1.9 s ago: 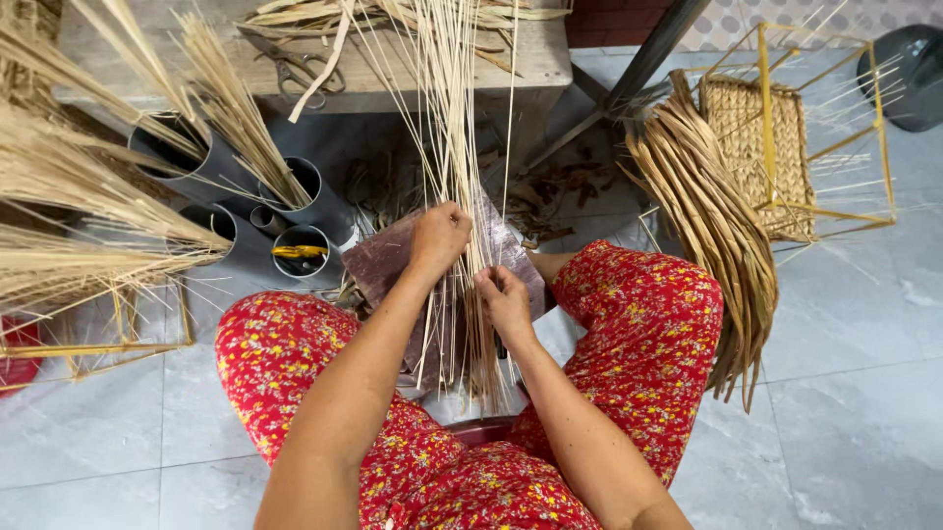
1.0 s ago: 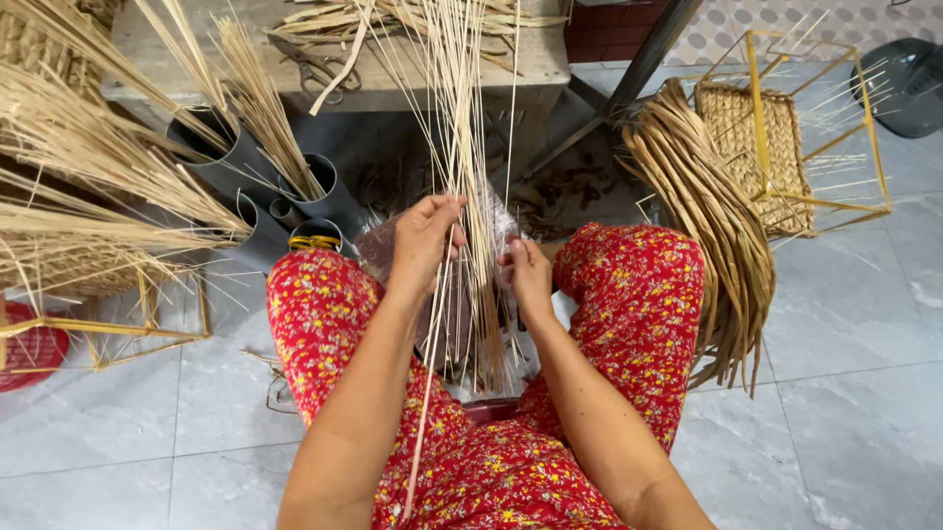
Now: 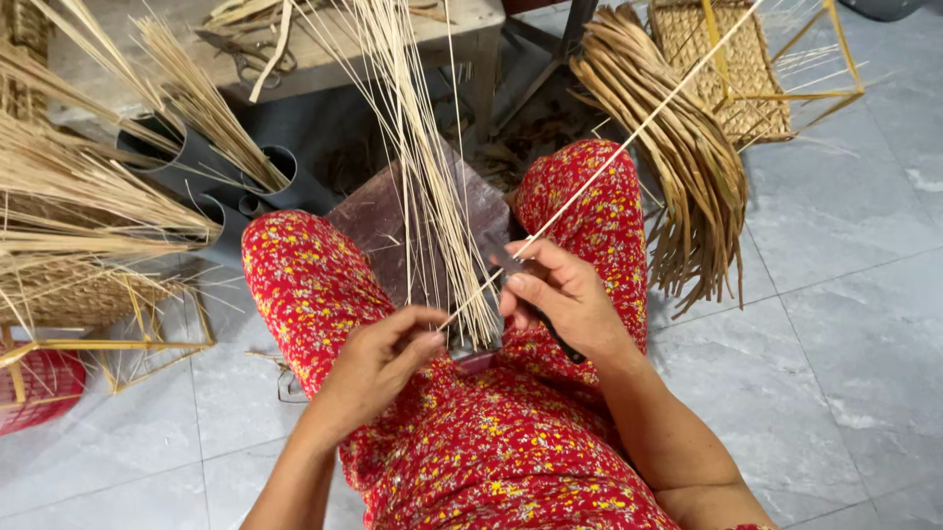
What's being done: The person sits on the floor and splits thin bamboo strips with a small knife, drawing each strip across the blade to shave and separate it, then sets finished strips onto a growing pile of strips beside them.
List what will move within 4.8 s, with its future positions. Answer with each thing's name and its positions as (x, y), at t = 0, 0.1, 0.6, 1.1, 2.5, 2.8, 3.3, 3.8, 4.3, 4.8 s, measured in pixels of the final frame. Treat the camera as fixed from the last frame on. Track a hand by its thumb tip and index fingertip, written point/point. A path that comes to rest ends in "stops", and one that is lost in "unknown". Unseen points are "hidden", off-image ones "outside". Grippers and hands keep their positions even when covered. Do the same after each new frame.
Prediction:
thin bamboo strip: (539, 236) (538, 234) (539, 259) (441, 305) (528, 272) (511, 288) (463, 314) (426, 334) (424, 337) (438, 305)
small black-handled knife: (538, 311) (518, 306) (551, 305) (616, 271) (535, 334) (549, 322) (596, 290) (627, 275) (661, 275) (617, 304)
left hand: (442, 337)/(449, 325) (465, 320)/(472, 313) (442, 332)/(450, 326) (348, 358)/(356, 347) (456, 333)/(462, 330) (441, 344)/(446, 341) (404, 357)/(411, 351) (380, 366)/(387, 360) (360, 369)/(367, 362) (415, 328)/(422, 329)
right hand: (514, 281)/(500, 260) (506, 295)/(490, 273) (541, 283)/(524, 265) (607, 240)/(591, 225) (520, 314)/(500, 295) (536, 300)/(519, 281) (587, 262)/(578, 240) (624, 240)/(617, 222) (672, 224)/(673, 202) (607, 269)/(589, 234)

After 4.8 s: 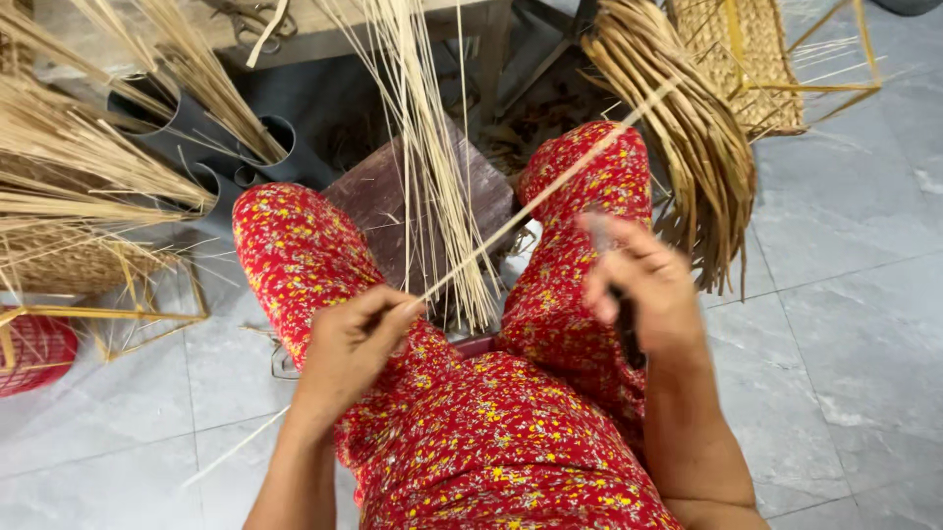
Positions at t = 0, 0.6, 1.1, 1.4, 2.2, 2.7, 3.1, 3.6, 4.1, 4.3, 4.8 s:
thin bamboo strip: (436, 287) (472, 291) (418, 310) (368, 304) (496, 274) (457, 305) (418, 322) (392, 305) (430, 313) (416, 318) (385, 308)
small black-handled knife: (617, 293) (563, 295) (662, 263) (731, 249) (545, 309) (596, 287) (646, 269) (688, 270) (578, 290) (631, 276) (737, 264)
left hand: (412, 309)/(418, 311) (433, 315)/(437, 316) (379, 330)/(387, 324) (354, 319)/(363, 313) (449, 306)/(453, 302) (423, 327)/(426, 322) (394, 335)/(399, 328) (383, 318)/(391, 314) (408, 328)/(414, 328) (392, 334)/(399, 332) (375, 323)/(383, 320)
right hand: (610, 257)/(593, 221) (554, 269)/(538, 248) (666, 223)/(655, 202) (749, 205)/(752, 170) (534, 284)/(514, 259) (588, 258)/(575, 234) (646, 237)/(640, 210) (689, 234)/(682, 190) (569, 257)/(551, 242) (627, 239)/(609, 222) (744, 226)/(754, 181)

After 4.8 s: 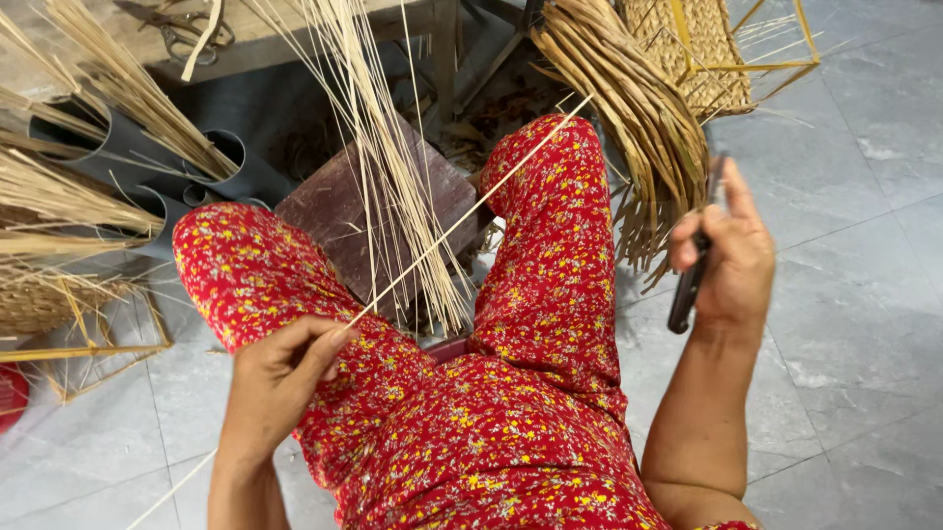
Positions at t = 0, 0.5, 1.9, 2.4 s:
thin bamboo strip: (354, 321) (455, 292) (358, 313) (401, 320)
small black-handled knife: (698, 246) (521, 309) (688, 247) (546, 283)
left hand: (344, 337)/(353, 333) (414, 325)/(420, 326) (344, 332)/(353, 329) (374, 343)/(383, 341)
right hand: (702, 208)/(707, 163) (510, 283)/(487, 261) (687, 211)/(699, 168) (535, 255)/(518, 235)

